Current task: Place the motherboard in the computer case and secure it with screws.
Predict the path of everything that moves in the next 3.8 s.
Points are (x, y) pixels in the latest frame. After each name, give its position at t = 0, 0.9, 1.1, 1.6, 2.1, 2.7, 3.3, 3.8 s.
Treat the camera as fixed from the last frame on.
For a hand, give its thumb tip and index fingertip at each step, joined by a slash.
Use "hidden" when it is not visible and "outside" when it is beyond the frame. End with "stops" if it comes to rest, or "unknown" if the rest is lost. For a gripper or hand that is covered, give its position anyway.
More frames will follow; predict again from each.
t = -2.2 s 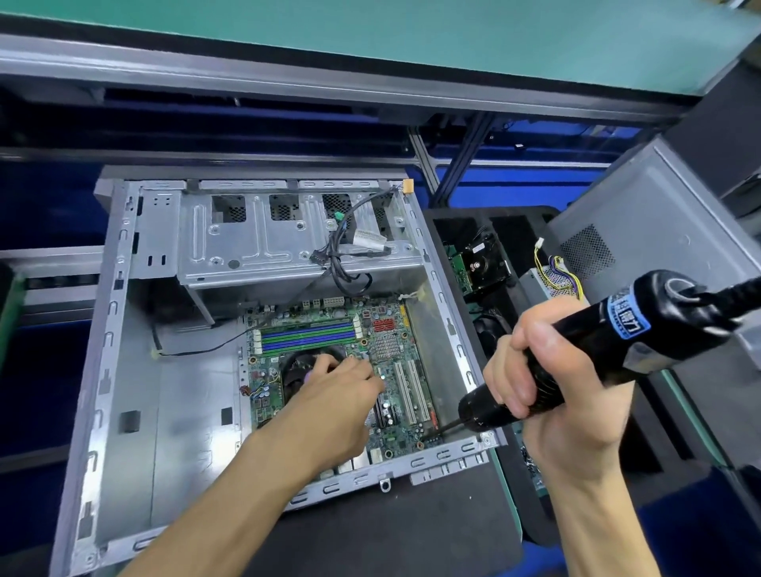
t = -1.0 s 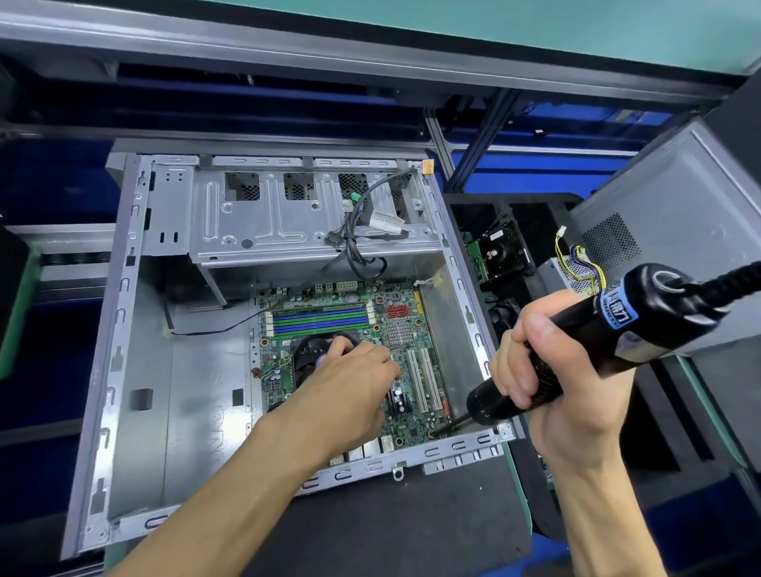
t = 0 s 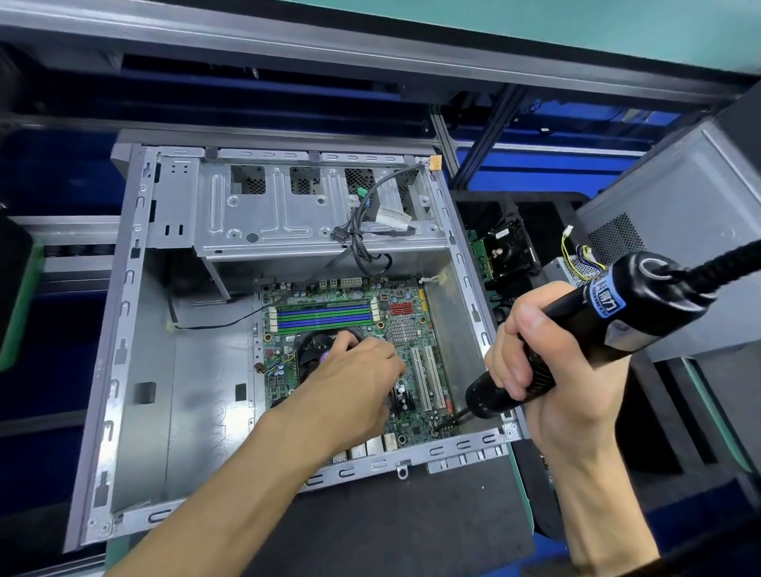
black electric screwdriver: (577, 333) (548, 332) (551, 331) (560, 338) (557, 347) (559, 342) (590, 343) (703, 343)
left hand: (389, 395)/(402, 368) (391, 394)/(404, 367) (387, 396)/(400, 370) (385, 399)/(400, 372) (385, 400)/(398, 374) (381, 401)/(394, 382) (392, 396)/(405, 376) (383, 366)/(398, 343)
right hand: (513, 309)/(516, 337) (486, 311)/(500, 340) (488, 311)/(502, 340) (494, 314)/(511, 347) (481, 331)/(503, 352) (491, 327)/(499, 344) (522, 326)/(519, 341) (668, 282)/(602, 311)

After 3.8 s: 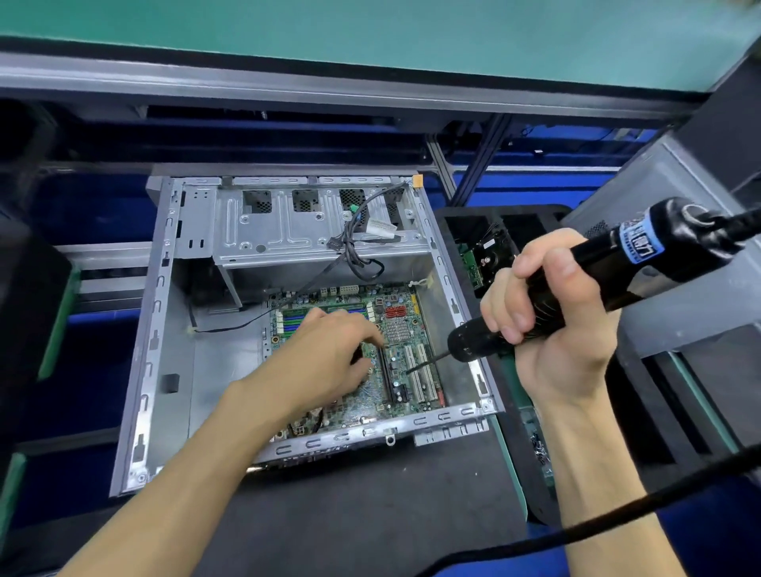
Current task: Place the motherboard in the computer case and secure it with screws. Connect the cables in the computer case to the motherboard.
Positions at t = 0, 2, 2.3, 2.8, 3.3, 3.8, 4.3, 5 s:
black electric screwdriver: (577, 285) hidden outside outside outside outside outside hidden
left hand: (374, 354)/(388, 335) outside outside outside outside outside outside (301, 410)/(317, 406)

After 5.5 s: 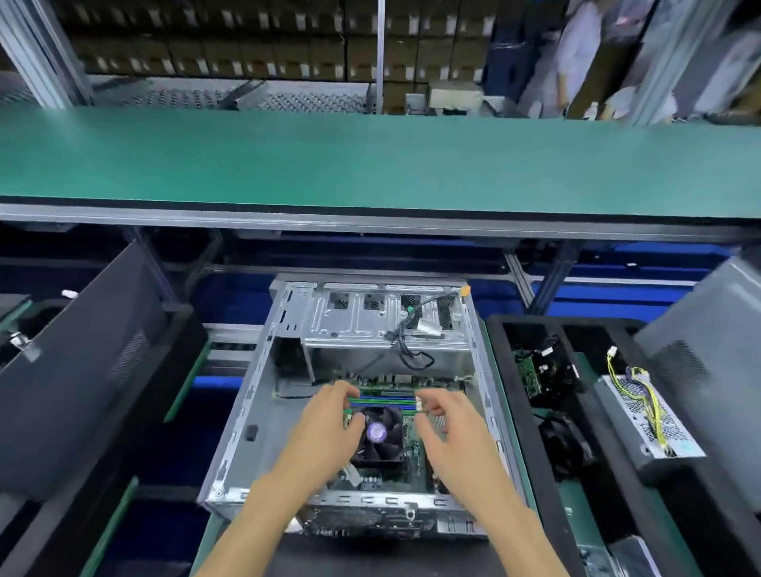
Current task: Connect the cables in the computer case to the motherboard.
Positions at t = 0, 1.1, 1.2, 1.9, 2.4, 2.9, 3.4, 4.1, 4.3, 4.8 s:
left hand: (360, 409)/(360, 392) (360, 407)/(359, 380) (360, 410)/(358, 381) (361, 408)/(362, 386) (361, 406)/(362, 387) (352, 414)/(347, 384) (319, 408)/(328, 366) (334, 397)/(334, 388) (364, 389)/(363, 380) (385, 361)/(388, 354)
right hand: (417, 413)/(413, 389) (400, 386)/(397, 365) (399, 386)/(395, 366) (392, 390)/(390, 364) (388, 389)/(387, 361) (391, 398)/(391, 365) (379, 409)/(375, 379) (383, 397)/(382, 388) (390, 383)/(392, 394) (393, 350)/(402, 340)

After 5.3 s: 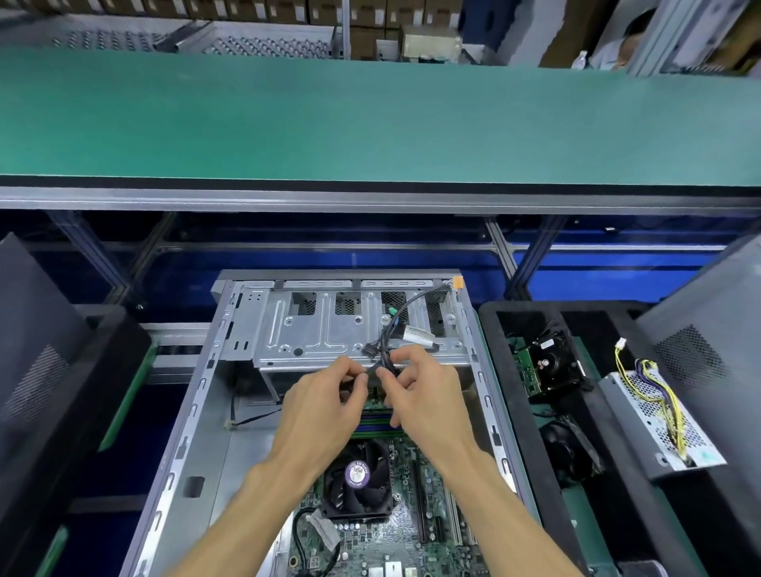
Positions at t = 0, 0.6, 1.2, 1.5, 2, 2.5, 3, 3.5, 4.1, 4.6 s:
black cable bundle with orange, yellow and green connectors: (385, 341) (390, 336) (389, 333) (389, 334) (383, 333) (385, 334) (387, 330) (384, 328) (399, 333) (401, 333)
black cable with white label: (416, 337) (418, 337) (416, 324) (417, 327) (410, 332) (404, 340) (408, 344) (402, 343) (422, 342) (428, 321)
left hand: (365, 376)/(364, 380) (372, 377)/(363, 381) (373, 360)/(385, 338) (389, 354)/(384, 354) (383, 353)/(372, 355) (384, 347)/(383, 350) (380, 345)/(377, 350) (375, 344)/(371, 348) (383, 345)/(398, 325) (382, 353)/(385, 334)
right hand: (380, 367)/(387, 357) (386, 369)/(396, 365) (383, 356)/(386, 351) (404, 342)/(399, 355) (392, 349)/(388, 367) (393, 360)/(382, 358) (393, 360)/(378, 355) (388, 365)/(373, 356) (394, 349)/(383, 360) (379, 350)/(376, 344)

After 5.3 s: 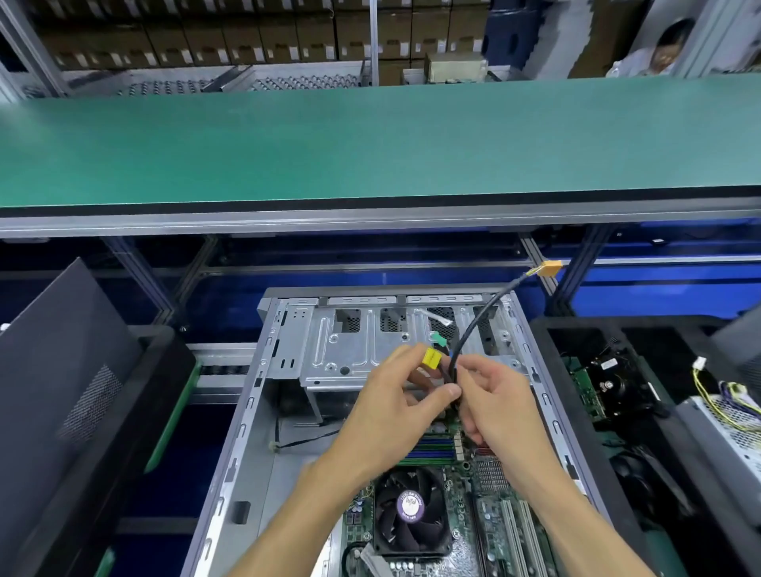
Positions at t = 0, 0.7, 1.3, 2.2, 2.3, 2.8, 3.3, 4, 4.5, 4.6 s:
black cable bundle with orange, yellow and green connectors: (457, 355) (450, 340) (442, 344) (448, 375) (455, 381) (465, 377) (447, 387) (465, 341) (475, 366) (459, 393)
black cable with white label: (434, 318) (399, 328) (417, 301) (516, 374) (518, 365) (497, 350) (488, 353) (329, 259) (410, 309) (404, 322)
left hand: (457, 384)/(455, 373) (430, 354)/(444, 343) (433, 351)/(435, 359) (446, 383)/(445, 376) (442, 387)/(451, 379) (394, 368)/(415, 372) (435, 368)/(445, 372) (326, 292)/(357, 301) (384, 324)/(410, 331) (378, 330)/(403, 334)
right hand: (455, 361)/(446, 361) (450, 355)/(449, 345) (448, 362)/(445, 362) (452, 356)/(441, 401) (454, 362)/(453, 407) (460, 362)/(450, 415) (447, 371)/(436, 425) (445, 361)/(443, 361) (459, 379)/(443, 391) (458, 401)/(431, 417)

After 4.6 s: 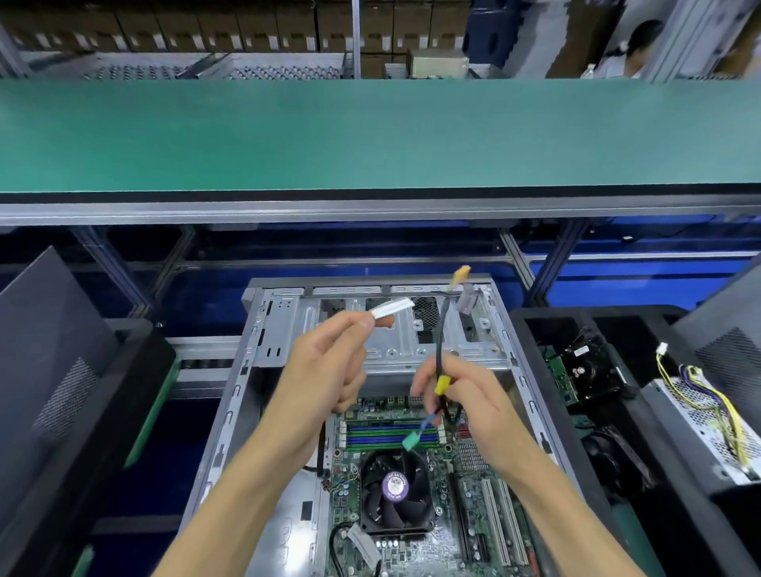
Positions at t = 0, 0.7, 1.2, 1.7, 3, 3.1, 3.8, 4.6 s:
black cable bundle with orange, yellow and green connectors: (441, 378) (463, 520) stops
black cable with white label: (390, 308) (359, 368) (382, 376) (412, 365) (406, 426) (416, 432) hidden hidden
left hand: (364, 316)/(389, 320) (336, 380)/(341, 399) (375, 380)/(359, 335) (410, 366)/(417, 343) (450, 441)/(437, 435) (452, 447)/(437, 441) (482, 396)/(471, 402) (491, 396)/(487, 376)
right hand: (441, 384)/(415, 399) (433, 377)/(406, 345) (437, 353)/(420, 344) (432, 367)/(417, 346) (493, 343)/(490, 346) (514, 348)/(513, 351) (510, 378)/(511, 348) (511, 378)/(512, 347)

